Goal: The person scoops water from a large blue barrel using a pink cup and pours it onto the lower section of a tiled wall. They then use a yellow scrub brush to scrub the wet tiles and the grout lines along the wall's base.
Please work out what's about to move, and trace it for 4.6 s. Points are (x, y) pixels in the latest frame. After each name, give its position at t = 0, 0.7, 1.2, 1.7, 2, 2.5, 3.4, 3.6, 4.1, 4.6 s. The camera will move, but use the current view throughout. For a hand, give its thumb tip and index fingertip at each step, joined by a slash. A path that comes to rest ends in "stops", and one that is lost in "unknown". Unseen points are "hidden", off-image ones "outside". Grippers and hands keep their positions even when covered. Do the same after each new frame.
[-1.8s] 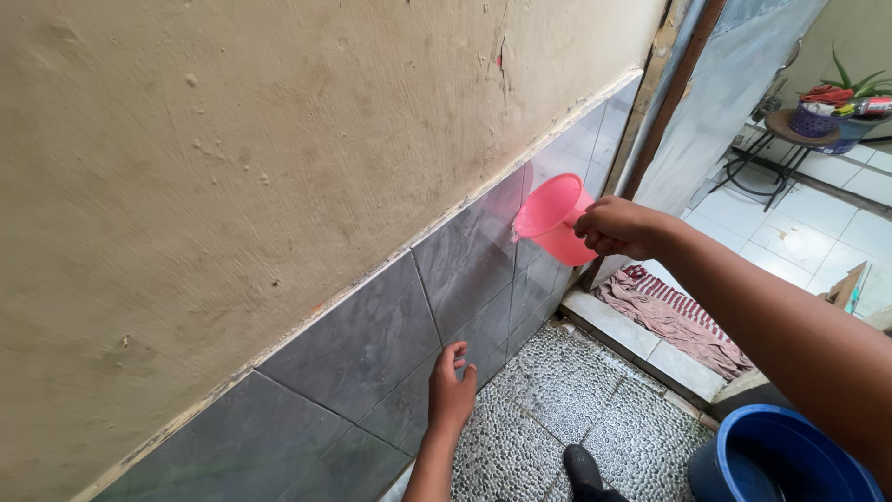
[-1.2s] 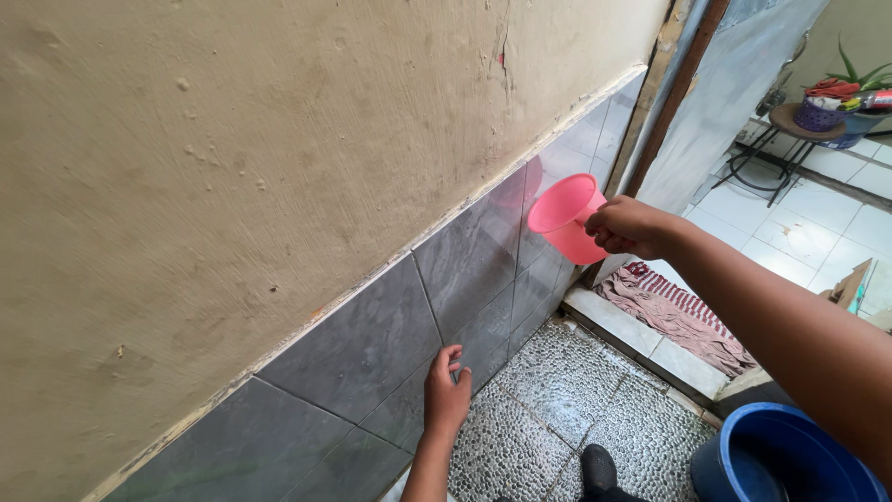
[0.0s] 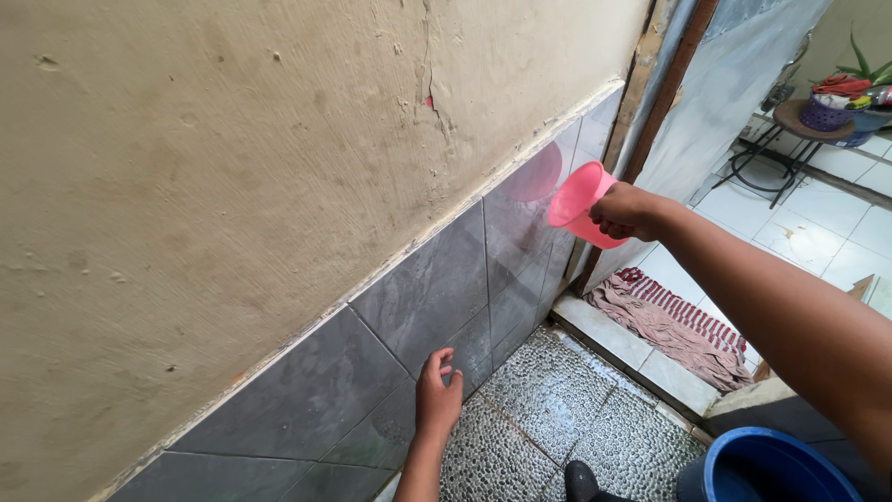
pink plastic cup with handle: (585, 204) (589, 199) (593, 179) (568, 199) (560, 217) (560, 266) (531, 289) (503, 276) (491, 294) (478, 305)
left hand: (457, 372)/(450, 352) (457, 368)/(448, 348) (454, 372)/(446, 352) (453, 373)/(444, 352) (452, 372)/(444, 350) (443, 374)/(435, 354) (440, 373)/(431, 353) (441, 372)/(432, 352) (436, 376)/(426, 357) (428, 384)/(413, 367)
right hand: (595, 217)/(601, 219) (593, 212)/(596, 216) (594, 202)/(598, 207) (582, 208)/(584, 213) (572, 228)/(577, 235) (569, 267)/(576, 270) (538, 282)/(542, 287) (523, 271)/(520, 279) (504, 283)/(511, 290) (486, 289)/(492, 298)

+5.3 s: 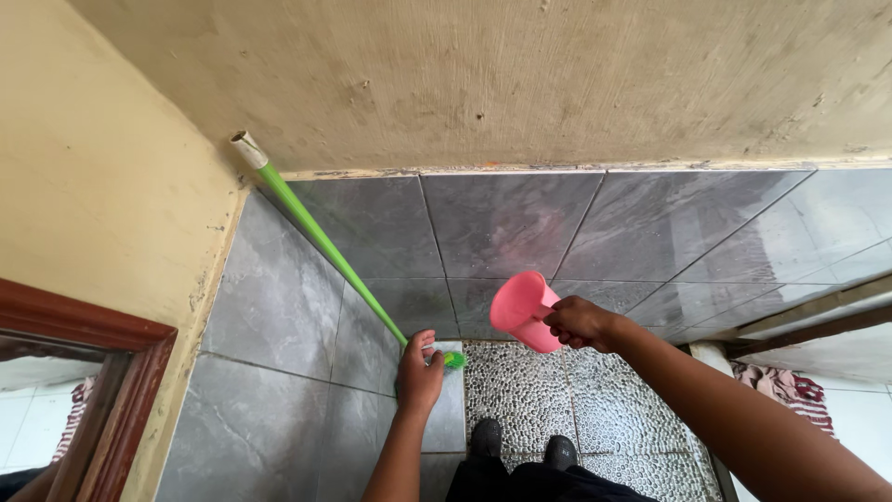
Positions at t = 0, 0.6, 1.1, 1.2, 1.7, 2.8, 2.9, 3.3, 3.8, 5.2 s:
pink plastic cup with handle: (525, 311) (542, 327) (559, 346) (564, 352) (635, 450) outside outside outside outside outside
left hand: (439, 353)/(431, 334) (416, 366)/(409, 346) (457, 373)/(453, 352) (465, 374)/(461, 353) (486, 375)/(491, 356) (651, 498)/(666, 487) outside outside outside outside
right hand: (547, 321)/(551, 326) (578, 330)/(560, 340) (589, 352)/(584, 361) (587, 356)/(578, 366) (643, 486)/(639, 493) outside outside outside outside outside

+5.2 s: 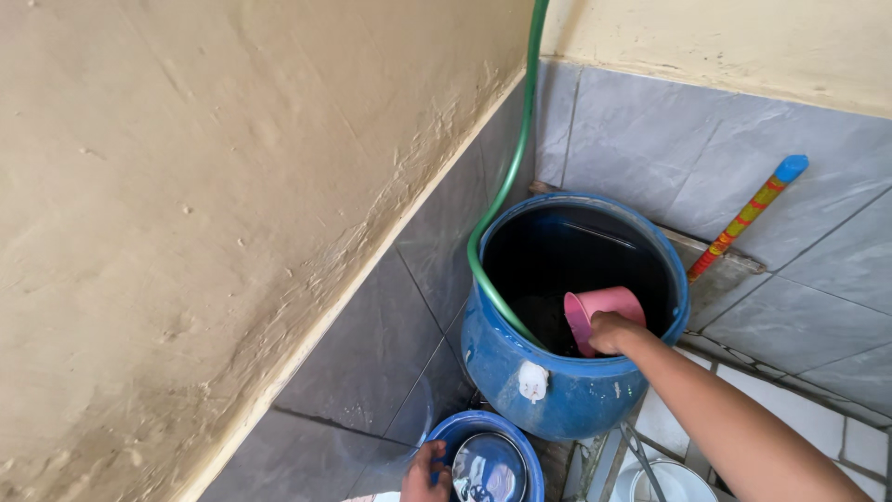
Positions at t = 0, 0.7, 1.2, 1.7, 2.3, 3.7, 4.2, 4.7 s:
pink plastic cup with handle: (602, 315) (559, 299) (689, 379) outside outside outside outside outside
left hand: (443, 469)/(440, 444) (438, 474)/(438, 446) outside outside outside outside outside outside
right hand: (598, 339)/(597, 333) (589, 316)/(594, 327) (739, 463)/(720, 453) outside outside outside outside outside

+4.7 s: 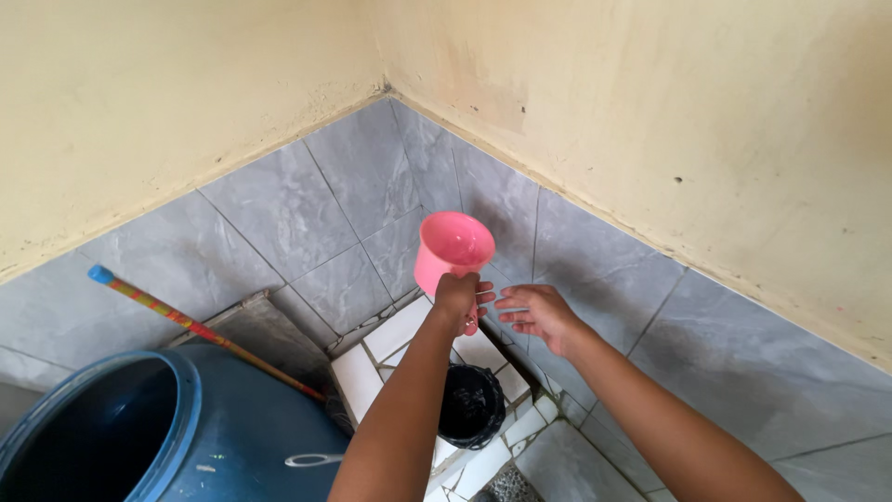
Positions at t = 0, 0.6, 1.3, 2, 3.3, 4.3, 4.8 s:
pink plastic cup with handle: (453, 252) (449, 202) (447, 199) (431, 205) (423, 140) (369, 248) (392, 156)
left hand: (475, 277)/(482, 285) (474, 228)/(474, 237) (476, 217)/(476, 217) (456, 215)/(458, 220) (453, 169)/(442, 169) (395, 261)/(400, 264) (419, 178)/(422, 189)
right hand: (508, 289)/(501, 294) (534, 253)/(534, 252) (527, 243)/(522, 246) (519, 251)/(511, 253) (515, 257)/(510, 259) (518, 271)/(513, 273) (521, 272)/(517, 274)

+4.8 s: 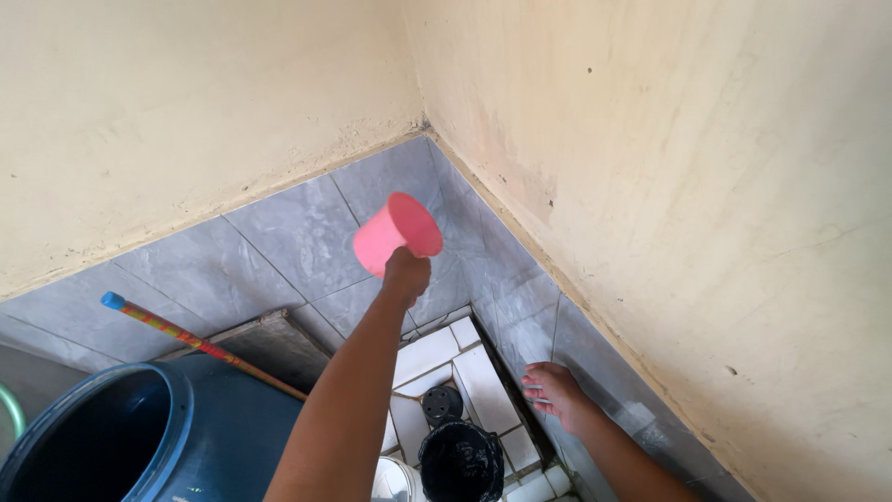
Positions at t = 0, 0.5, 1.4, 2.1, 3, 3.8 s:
pink plastic cup with handle: (396, 234) (375, 298) (389, 278) (357, 275) (49, 439) (160, 450)
left hand: (423, 261)/(424, 274) (402, 311)/(404, 321) (413, 288)/(416, 295) (380, 292)/(383, 299) (74, 459)/(84, 472) (181, 465)/(182, 461)
right hand: (531, 373)/(527, 372) (533, 376)/(529, 375) (532, 378)/(529, 377) (504, 389)/(500, 389) (185, 390)/(194, 371) (175, 415)/(152, 389)

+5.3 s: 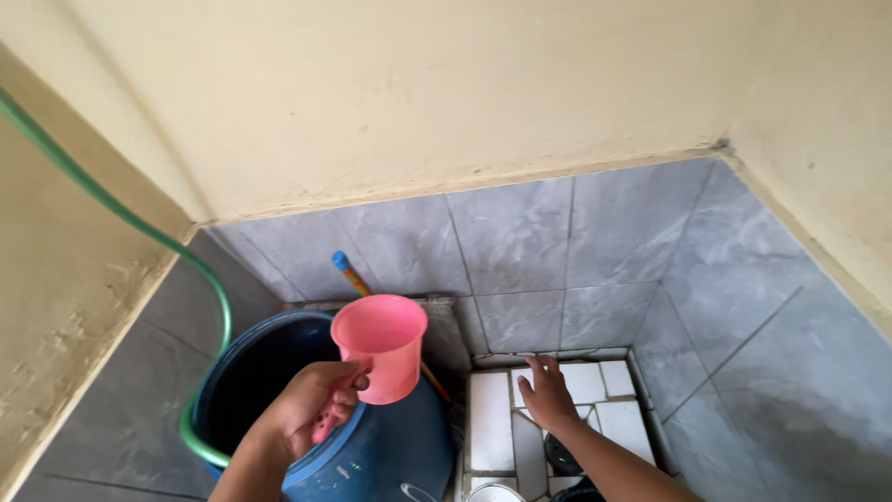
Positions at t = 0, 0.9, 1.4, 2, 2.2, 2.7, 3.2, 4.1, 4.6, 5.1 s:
pink plastic cup with handle: (379, 346) (525, 318) (548, 265) (589, 240) (583, 295) (604, 247) (629, 258) (651, 253) (664, 239) (646, 300)
left hand: (353, 363)/(365, 370) (520, 294)/(522, 299) (545, 252)/(547, 258) (586, 233)/(589, 241) (582, 273)/(587, 280) (605, 240)/(608, 246) (632, 242)/(635, 247) (653, 247)/(658, 249) (668, 234)/(673, 237) (649, 279)/(656, 284)
right hand: (521, 378)/(528, 358) (677, 452)/(684, 437) (684, 470)/(690, 455) (692, 459)/(699, 445) (697, 450)/(702, 433) (703, 463)/(710, 448) (715, 465)/(718, 448) (715, 483)/(718, 470) (728, 484)/(732, 468) (730, 494)/(734, 478)

